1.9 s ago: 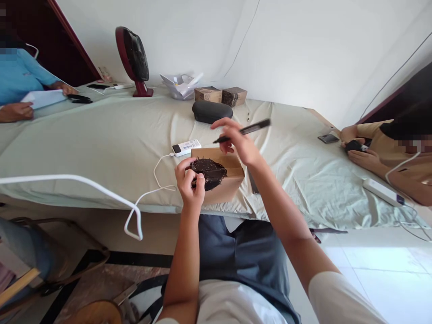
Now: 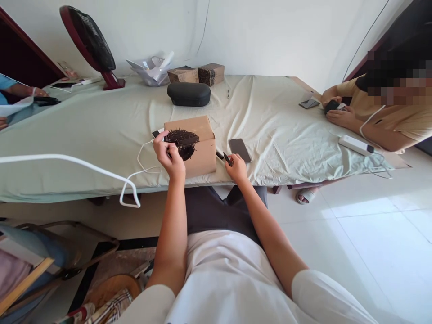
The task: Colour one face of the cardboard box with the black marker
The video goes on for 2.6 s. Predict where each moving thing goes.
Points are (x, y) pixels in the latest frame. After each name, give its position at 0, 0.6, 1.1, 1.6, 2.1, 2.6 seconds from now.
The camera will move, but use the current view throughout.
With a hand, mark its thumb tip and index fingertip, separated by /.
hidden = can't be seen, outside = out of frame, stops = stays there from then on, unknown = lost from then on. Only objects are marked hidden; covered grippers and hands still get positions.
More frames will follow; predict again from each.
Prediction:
black marker: (227, 159) (225, 161) (219, 153) stops
right hand: (227, 162)/(227, 159) (226, 165)/(224, 162) (216, 154)/(218, 154) (223, 154)/(221, 153) (216, 152)/(220, 153) (221, 155)/(218, 154)

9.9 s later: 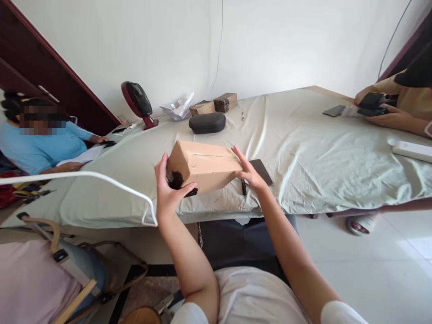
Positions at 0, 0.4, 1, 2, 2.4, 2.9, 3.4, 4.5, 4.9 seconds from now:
cardboard box with black-coloured corner: (205, 168) (216, 165) (224, 160) (221, 167) (222, 170) (214, 165) (219, 163) (224, 145) (228, 153)
left hand: (196, 184)/(167, 154) (192, 186)/(166, 156) (195, 183)/(174, 155) (207, 184)/(206, 157) (212, 190)/(194, 157) (175, 176)/(182, 162) (191, 184)/(171, 155) (213, 177)/(202, 151) (222, 187)/(211, 152)
right hand: (232, 175)/(231, 148) (252, 176)/(247, 134) (257, 175)/(262, 136) (249, 174)/(254, 138) (251, 166)/(251, 140) (261, 174)/(250, 143) (255, 184)/(262, 134) (262, 159)/(254, 142) (267, 161)/(260, 143)

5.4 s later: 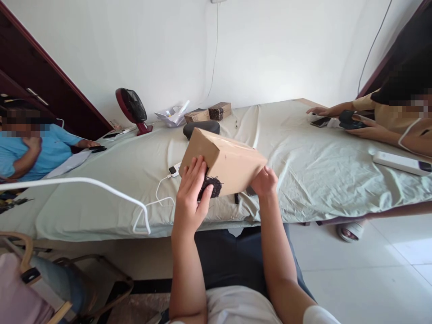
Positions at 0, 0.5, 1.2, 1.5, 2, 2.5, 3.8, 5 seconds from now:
cardboard box with black-coloured corner: (223, 163) (222, 162) (225, 165) (223, 170) (221, 171) (222, 171) (218, 165) (194, 183)
black marker: (236, 197) (236, 197) (236, 197) (236, 197) (236, 197) (236, 197) (236, 197) (226, 179)
left hand: (211, 186)/(206, 162) (201, 184)/(216, 179) (198, 184)/(189, 165) (204, 188)/(186, 160) (191, 191)/(206, 166) (194, 187)/(213, 174) (187, 180)/(179, 163) (198, 197)/(173, 172)
right hand: (263, 165)/(252, 152) (261, 162)/(251, 155) (263, 172)/(259, 153) (266, 169)/(263, 152) (260, 160)/(244, 160) (268, 158)/(253, 156) (248, 173)/(248, 156) (228, 180)/(225, 179)

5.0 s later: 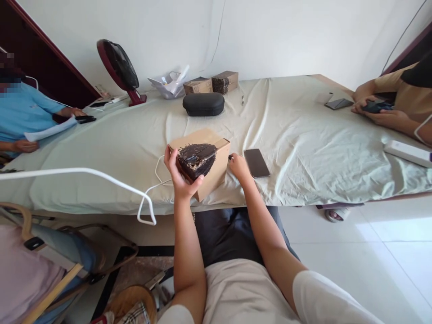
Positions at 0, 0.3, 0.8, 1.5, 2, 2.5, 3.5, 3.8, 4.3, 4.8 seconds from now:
cardboard box with black-coloured corner: (200, 162) (201, 162) (204, 157) (204, 157) (206, 158) (215, 158) (216, 159) (191, 158) (190, 154) (190, 154)
black marker: (232, 159) (236, 158) (244, 157) (248, 153) (252, 148) (282, 159) hidden (274, 150) (260, 157) (263, 156)
black marker cap: (229, 157) (233, 153) (243, 145) (250, 143) hidden hidden hidden (235, 168) (235, 168) (227, 160)
left hand: (204, 177)/(176, 148) (203, 177)/(176, 149) (207, 177)/(180, 148) (208, 175)/(181, 147) (208, 174)/(183, 147) (213, 184)/(192, 151) (209, 184)/(191, 149) (193, 175)/(173, 150) (227, 168)/(230, 160) (225, 160)/(224, 152)
right hand: (233, 160)/(229, 160) (232, 156)/(230, 158) (238, 146)/(237, 149) (241, 146)/(238, 148) (249, 143)/(242, 141) (256, 144)/(251, 149) (256, 146)/(251, 139) (266, 140)/(257, 134) (253, 154)/(250, 147) (252, 157)/(253, 151)

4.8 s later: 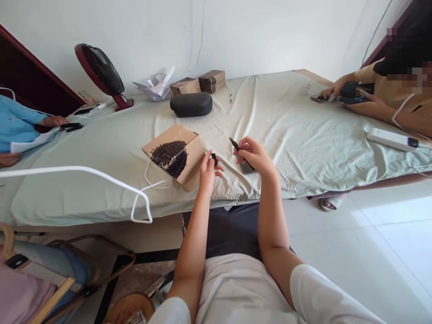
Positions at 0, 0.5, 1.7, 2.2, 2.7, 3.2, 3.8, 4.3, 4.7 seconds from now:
cardboard box with black-coloured corner: (174, 156) (174, 156) (174, 156) (180, 153) (192, 148) (205, 140) (204, 142) (184, 149) (193, 150)
black marker: (240, 151) (233, 170) (223, 156) (230, 162) stops
black smartphone: (247, 165) (247, 165) (247, 165) (244, 156) (245, 143) hidden hidden (227, 147) (252, 156)
left hand: (214, 159)/(213, 151) (205, 153)/(202, 152) (185, 162)/(184, 154) (182, 168)/(146, 157) (202, 168)/(175, 157) (195, 174)/(193, 168) (190, 184)/(190, 180) (201, 171)/(173, 156) (200, 171)/(174, 158)
right hand: (239, 154)/(239, 148) (229, 171)/(231, 168) (222, 160)/(220, 158) (241, 162)/(252, 150) (246, 136)/(238, 140) (201, 149)/(175, 153) (197, 152)/(171, 161) (230, 134)/(215, 142) (254, 149)/(256, 143)

